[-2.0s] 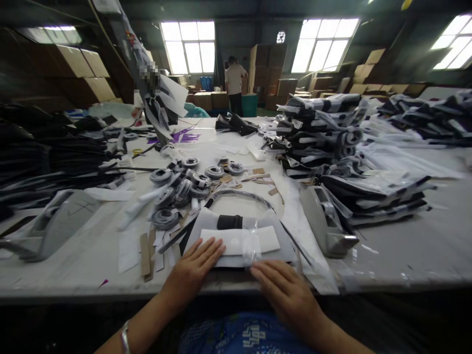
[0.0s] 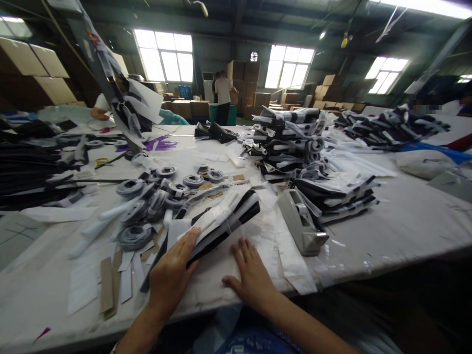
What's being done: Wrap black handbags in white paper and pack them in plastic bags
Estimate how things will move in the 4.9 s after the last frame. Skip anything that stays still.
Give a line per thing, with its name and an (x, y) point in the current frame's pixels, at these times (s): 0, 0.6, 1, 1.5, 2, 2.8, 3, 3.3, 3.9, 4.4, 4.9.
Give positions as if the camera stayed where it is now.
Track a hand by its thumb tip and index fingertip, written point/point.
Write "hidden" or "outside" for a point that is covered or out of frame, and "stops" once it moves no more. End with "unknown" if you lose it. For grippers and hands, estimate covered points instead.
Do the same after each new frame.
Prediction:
black handbag wrapped in white paper: (210, 227) (216, 229) (220, 239) (221, 249) (225, 249) (228, 248) (229, 247) (229, 248) (228, 249) (227, 247) (225, 246)
translucent plastic strip: (249, 251) (221, 284) (219, 210) (216, 214) (205, 204) (214, 251) (217, 252) (218, 254) (216, 256) (215, 249) (213, 247)
left hand: (190, 255)/(197, 229) (194, 256)/(205, 234) (201, 270)/(216, 254) (201, 279)/(217, 264) (205, 283)/(221, 266) (206, 286)/(218, 270) (206, 284)/(219, 267) (207, 284)/(219, 267) (209, 288)/(220, 270) (206, 290)/(216, 281) (204, 287)/(214, 277)
right hand: (223, 277)/(232, 244) (216, 275)/(211, 268) (220, 214)/(219, 212) (213, 210)/(215, 208) (206, 195)/(206, 194) (236, 298)/(222, 295) (249, 307)/(230, 304) (233, 317)/(221, 313) (232, 305)/(216, 300) (232, 267)/(215, 267) (223, 262)/(214, 266)

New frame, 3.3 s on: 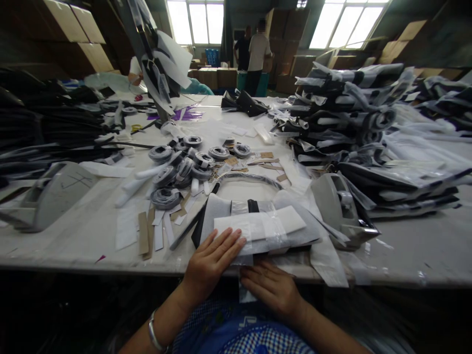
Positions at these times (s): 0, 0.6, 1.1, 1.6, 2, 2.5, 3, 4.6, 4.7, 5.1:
black handbag wrapped in white paper: (255, 225) (254, 226) (253, 224) (251, 222) (248, 219) (249, 220) (246, 223) hidden (245, 225) (246, 225)
translucent plastic strip: (242, 228) (241, 230) (240, 223) (238, 221) (237, 219) (238, 218) (242, 221) hidden (243, 223) (242, 222)
piece of clear tape: hidden hidden hidden hidden hidden hidden hidden (360, 263) (360, 261) (389, 257)
left hand: (229, 254)/(243, 241) (231, 258)/(244, 244) (229, 259)/(239, 253) (227, 256)/(237, 249) (229, 253)/(237, 250) (228, 256)/(243, 246) (227, 257)/(244, 246) unknown
right hand: (253, 288)/(241, 282) (257, 280)/(240, 271) (257, 244)/(240, 240) (248, 237)/(239, 239) (248, 232)/(240, 234) (242, 227)/(247, 224) (300, 213)/(298, 210) (380, 261)/(364, 259) (375, 255)/(363, 256) (419, 266)/(402, 257)

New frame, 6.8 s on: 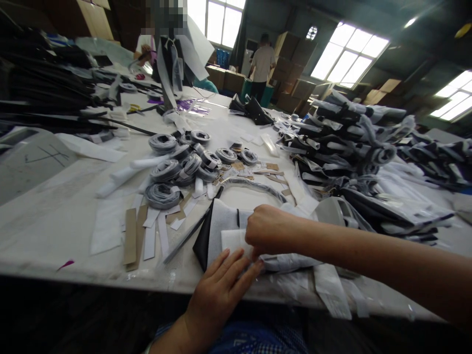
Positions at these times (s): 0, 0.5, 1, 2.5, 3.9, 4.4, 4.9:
black handbag wrapped in white paper: (254, 239) (255, 239) (259, 240) (262, 242) (253, 227) (257, 231) (262, 234)
left hand: (244, 279)/(261, 265) (243, 280)/(260, 268) (244, 281)/(260, 267) (250, 279)/(263, 260) (211, 248)/(213, 233) (218, 247)/(211, 242) (212, 236)/(187, 207)
right hand: (254, 256)/(259, 243) (251, 252)/(255, 240) (248, 247)/(251, 228) (252, 222)/(244, 207) (293, 234)/(290, 221) (295, 244)/(290, 241) (304, 247)/(318, 230)

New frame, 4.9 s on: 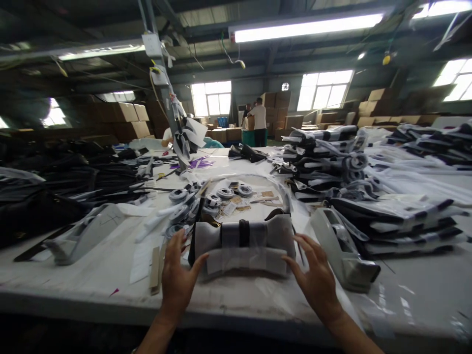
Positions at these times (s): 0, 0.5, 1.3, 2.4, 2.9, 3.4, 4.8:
black handbag wrapped in white paper: (243, 245) (250, 238) (237, 244) (212, 281) hidden hidden (244, 262)
coiled strap in plastic wrap: (211, 202) (211, 202) (211, 202) (211, 202) (211, 202) (205, 200) (241, 193)
left hand: (206, 250)/(188, 231) (193, 241)/(194, 238) (230, 205)/(235, 210) (251, 195)/(257, 213) (226, 194)/(241, 206) (199, 199)/(198, 198) (257, 177)/(258, 195)
right hand: (285, 254)/(291, 236) (279, 239)/(287, 216) (275, 207)/(270, 201) unknown

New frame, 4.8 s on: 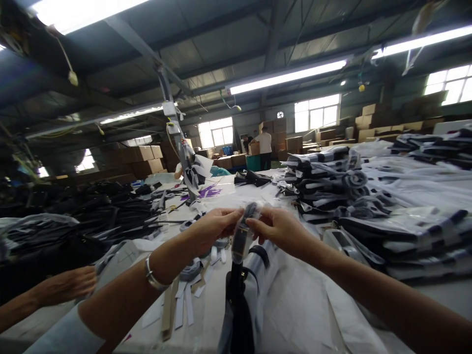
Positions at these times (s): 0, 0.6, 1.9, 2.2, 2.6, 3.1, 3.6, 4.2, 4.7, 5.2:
black handbag wrapped in white paper: (247, 290) (254, 281) (246, 264) (238, 282) (240, 295) (243, 298) (227, 316) (219, 329) (222, 324) (224, 327)
coiled strap in plastic wrap: (243, 222) (242, 224) (233, 227) (237, 224) (243, 228) (245, 228) (245, 235) (239, 236) (245, 232) (245, 234)
brown and white cardboard strip: hidden hidden (280, 218) (283, 237) (267, 251) (267, 254) (259, 252) (247, 250) (243, 247) (239, 243)
left hand: (250, 210)/(255, 224) (237, 216)/(234, 205) (229, 224)/(219, 213) (236, 224)/(227, 211) (242, 230)/(237, 214) (243, 231)/(236, 214) (247, 237)/(246, 218) (237, 239)/(242, 218) (238, 236)/(231, 211) (238, 239)/(203, 206)
right hand: (246, 221)/(251, 230) (278, 237)/(277, 225) (272, 214)/(272, 217) (273, 232)/(270, 238) (251, 240)/(250, 245) (251, 242)/(252, 246) (242, 246)/(238, 244) (249, 247)/(244, 242) (240, 241)/(235, 235) (261, 232)/(248, 236)

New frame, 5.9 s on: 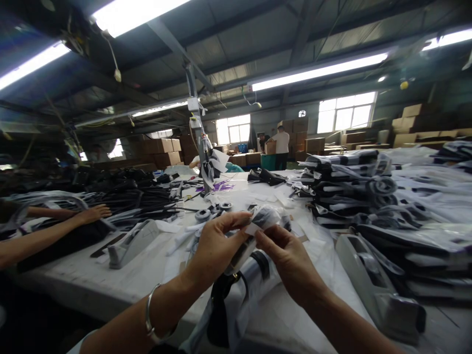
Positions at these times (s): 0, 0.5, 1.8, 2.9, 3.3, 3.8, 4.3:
black handbag wrapped in white paper: (242, 292) (242, 294) (260, 277) (253, 274) (249, 282) (245, 288) (250, 290)
coiled strap in plastic wrap: (267, 220) (266, 223) (264, 225) (264, 221) (268, 223) (274, 228) (278, 231)
brown and white cardboard strip: (251, 229) (251, 229) (254, 237) (253, 231) (259, 235) (260, 240) (264, 242)
piece of clear tape: hidden hidden hidden (405, 321) (311, 276) (264, 243) (268, 247)
left hand: (256, 228)/(253, 216) (247, 228)/(252, 221) (260, 237)/(251, 230) (257, 234)/(250, 228) (262, 236)/(257, 230) (263, 244)/(263, 237) (266, 246)/(265, 242)
right hand: (258, 233)/(253, 232) (256, 232)/(255, 231) (329, 248)/(323, 243) (408, 322)/(410, 330) (320, 280)/(315, 286) (265, 243)/(266, 255) (264, 246)/(278, 260)

